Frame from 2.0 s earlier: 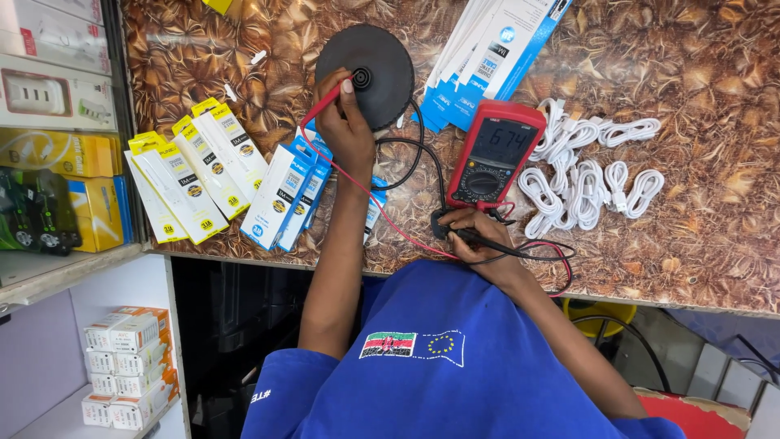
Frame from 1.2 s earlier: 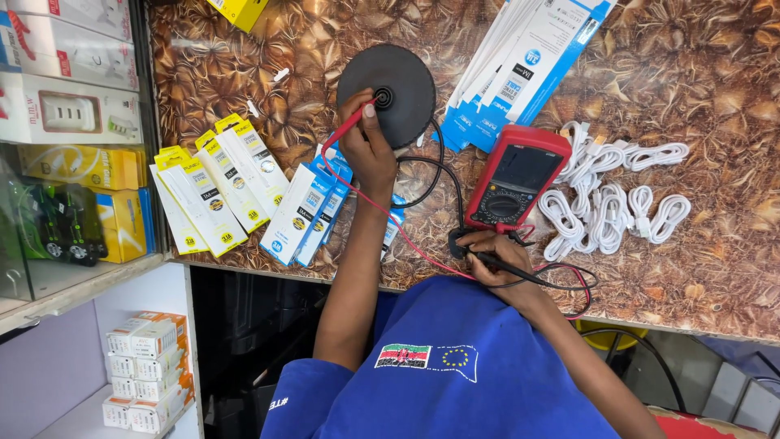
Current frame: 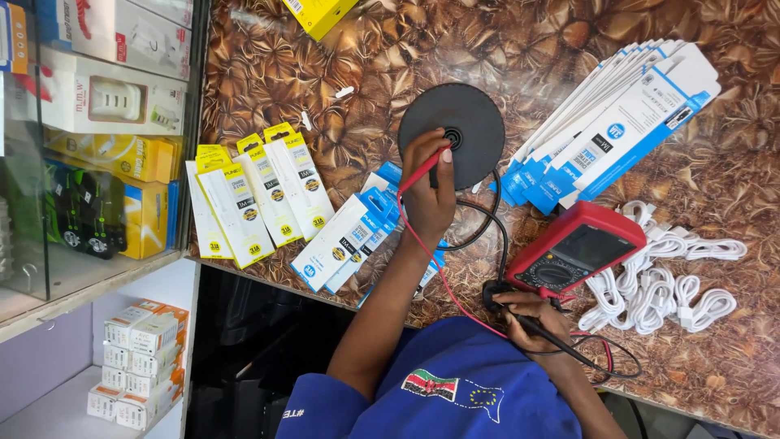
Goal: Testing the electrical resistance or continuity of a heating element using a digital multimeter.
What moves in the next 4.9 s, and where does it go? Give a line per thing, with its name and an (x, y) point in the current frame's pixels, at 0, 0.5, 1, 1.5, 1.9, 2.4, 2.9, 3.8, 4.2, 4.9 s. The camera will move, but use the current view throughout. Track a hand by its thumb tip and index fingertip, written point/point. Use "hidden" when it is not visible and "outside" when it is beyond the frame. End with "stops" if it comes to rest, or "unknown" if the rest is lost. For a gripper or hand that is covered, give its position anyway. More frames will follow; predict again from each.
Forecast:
red multimeter probe: (422, 171) (439, 169) (444, 167) (447, 163) (451, 165) (450, 162) (453, 163) (450, 161) stops
left hand: (443, 155)/(450, 143) (455, 157)/(463, 148) (458, 158)/(467, 152) (460, 156)/(471, 148) (466, 157)/(474, 148) (468, 152)/(473, 142) (470, 154)/(474, 149) (468, 152)/(474, 146) stops

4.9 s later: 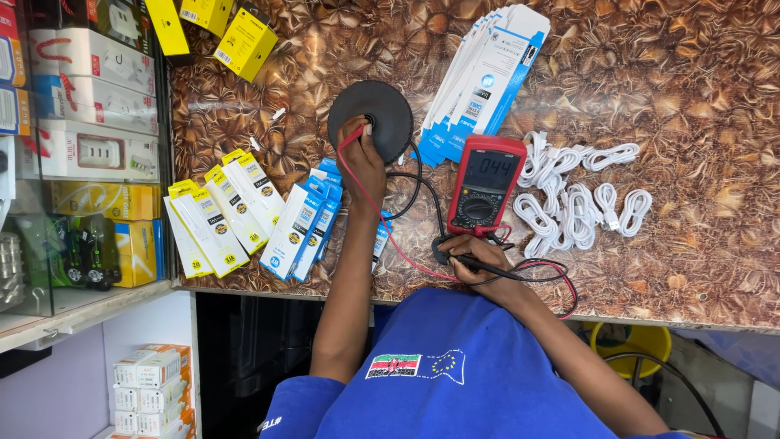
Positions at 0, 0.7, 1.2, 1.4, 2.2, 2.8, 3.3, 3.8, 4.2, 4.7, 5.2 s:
red multimeter probe: (351, 138) (335, 143) (338, 140) (339, 140) (346, 137) (347, 134) (343, 141) (327, 141) (332, 144) (337, 142) (346, 138)
left hand: (366, 127)/(368, 123) (351, 131)/(358, 127) (354, 129)/(361, 124) (355, 128)/(362, 123) (361, 126)/(365, 120) (362, 126)/(361, 117) (353, 128)/(353, 112) (340, 123)/(342, 115) (344, 127)/(348, 117) (348, 129)/(353, 120) (357, 129)/(360, 122)

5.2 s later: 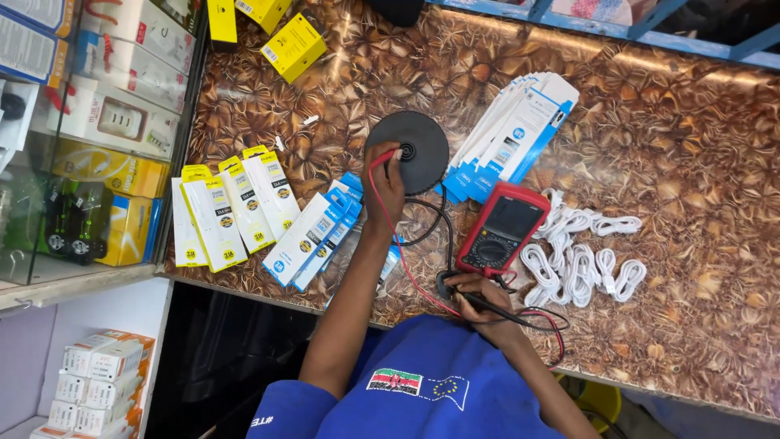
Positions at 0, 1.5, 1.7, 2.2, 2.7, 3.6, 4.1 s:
black multimeter probe: (490, 307) (501, 306) (503, 308) (501, 311) (501, 310) (500, 310) (505, 320)
right hand: (454, 291)/(456, 288) (470, 292)/(476, 290) (470, 294)/(475, 291) (469, 294)/(471, 293) (469, 294)/(473, 293) (470, 291)/(471, 290) (474, 299)/(474, 299)

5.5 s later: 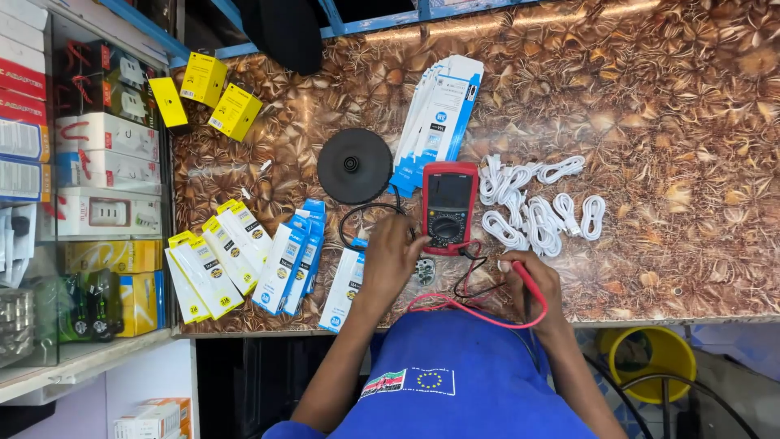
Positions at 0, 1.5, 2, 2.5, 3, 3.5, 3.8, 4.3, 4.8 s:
red multimeter probe: (528, 280) (547, 285) (543, 284) (541, 289) (525, 289) (530, 289) (530, 289) (527, 287) (524, 286)
black multimeter probe: (529, 299) (546, 305) (543, 304) (538, 307) (523, 304) (526, 304) (524, 304) (521, 302) (518, 299)
round black kettle base with cord and plug: (353, 166) (350, 151) (309, 114) (303, 109) stops
left hand: (428, 239)/(416, 223) (392, 203)/(381, 203) (335, 166)/(331, 159) (355, 175)/(331, 155) (377, 204)/(376, 188) (393, 210)/(394, 196) (398, 212)/(401, 201) stops
right hand: (507, 266)/(501, 260) (528, 264)/(525, 261) (524, 263)/(522, 261) (520, 263)/(514, 261) (506, 263)/(497, 259) (499, 267)/(500, 268) (497, 264)/(500, 271) stops

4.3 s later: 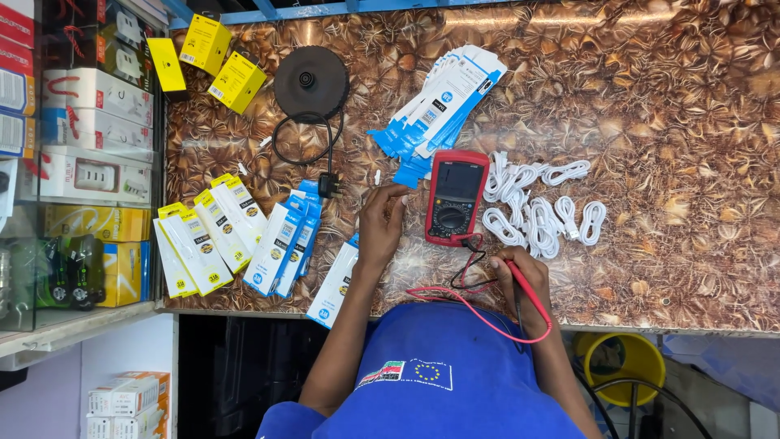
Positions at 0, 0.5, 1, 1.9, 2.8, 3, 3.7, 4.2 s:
red multimeter probe: (524, 284) (522, 282) (520, 283) (518, 283) (521, 282) (525, 281) (463, 285) (413, 312)
black multimeter probe: (517, 298) (514, 295) (512, 296) (510, 295) (513, 293) (517, 293) (458, 298) (400, 321)
left hand: (403, 198)/(407, 189) (404, 199)/(409, 189) (403, 199)/(409, 189) (404, 199)/(409, 190) (385, 167)/(392, 156) (371, 137)/(379, 124) (361, 365)/(354, 376) (360, 351)/(358, 353)
right hand: (494, 257)/(496, 266) (492, 256)/(493, 265) (489, 256)/(491, 264) (487, 256)/(490, 265) (490, 255)/(492, 264) (493, 255)/(495, 263) (424, 271)/(426, 275) (382, 296)/(392, 299)

